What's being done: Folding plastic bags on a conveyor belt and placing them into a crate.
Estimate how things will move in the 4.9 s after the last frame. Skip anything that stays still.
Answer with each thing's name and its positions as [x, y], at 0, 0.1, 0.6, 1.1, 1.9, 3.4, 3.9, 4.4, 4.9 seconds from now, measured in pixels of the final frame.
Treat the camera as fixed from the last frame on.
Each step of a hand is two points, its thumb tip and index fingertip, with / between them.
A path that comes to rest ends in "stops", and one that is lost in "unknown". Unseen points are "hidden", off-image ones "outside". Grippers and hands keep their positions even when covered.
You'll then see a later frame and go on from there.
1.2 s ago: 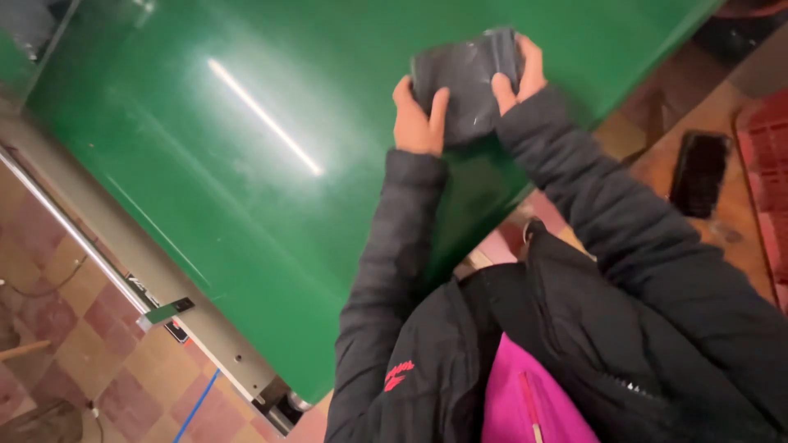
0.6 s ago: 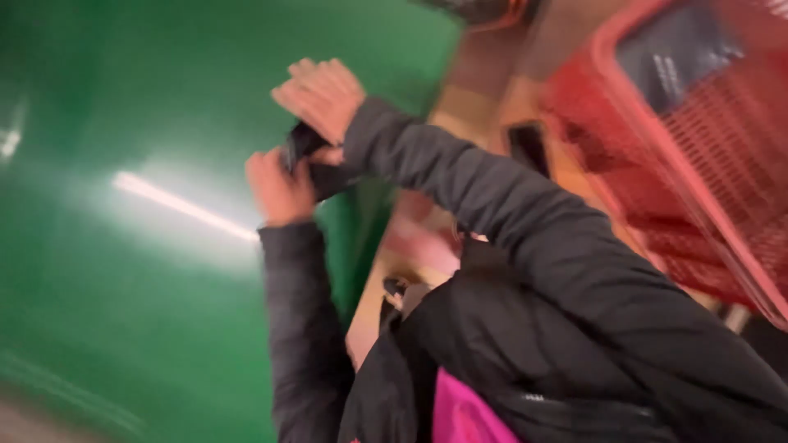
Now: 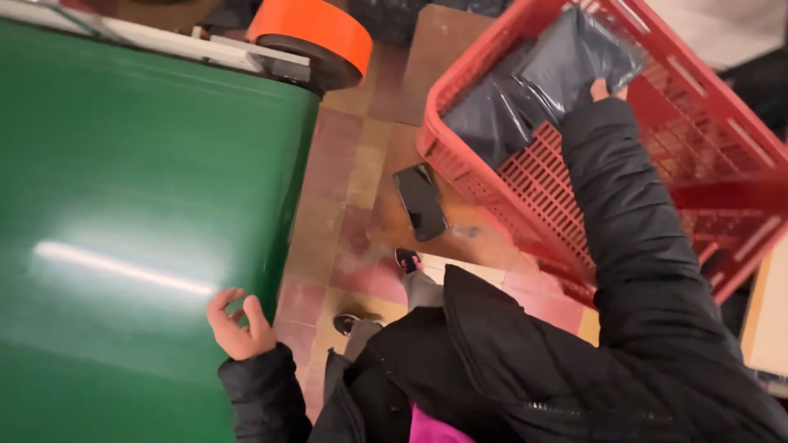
dark gray plastic bag: hidden hidden [81, 221] [175, 257] [153, 308] [165, 337] [176, 321] [158, 363] [201, 342]
left hand: [251, 298]/[230, 290] [251, 302]/[233, 296] [292, 311]/[255, 306] [284, 307]/[269, 300] [82, 372]/[79, 368] [207, 378]/[198, 380] [135, 355]/[165, 347] outside outside
right hand: [601, 72]/[613, 53] [588, 74]/[597, 55] [388, 109]/[379, 113] [328, 216]/[321, 217] [127, 241]/[112, 218] [223, 314]/[225, 307] [230, 295]/[221, 294] [214, 367]/[204, 349] outside

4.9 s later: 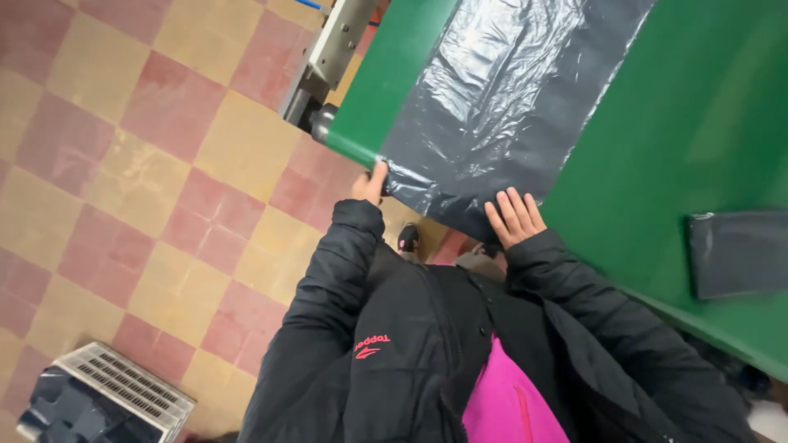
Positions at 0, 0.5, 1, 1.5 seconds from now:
dark gray plastic bag: [511, 92] outside outside [641, 3]
left hand: [372, 164]/[377, 177] [448, 67]/[467, 80] [499, 19]/outside [483, 5]/[520, 40]
right hand: [503, 226]/[491, 202] [597, 172]/[602, 167] [612, 59]/[639, 37] [613, 41]/[623, 24]

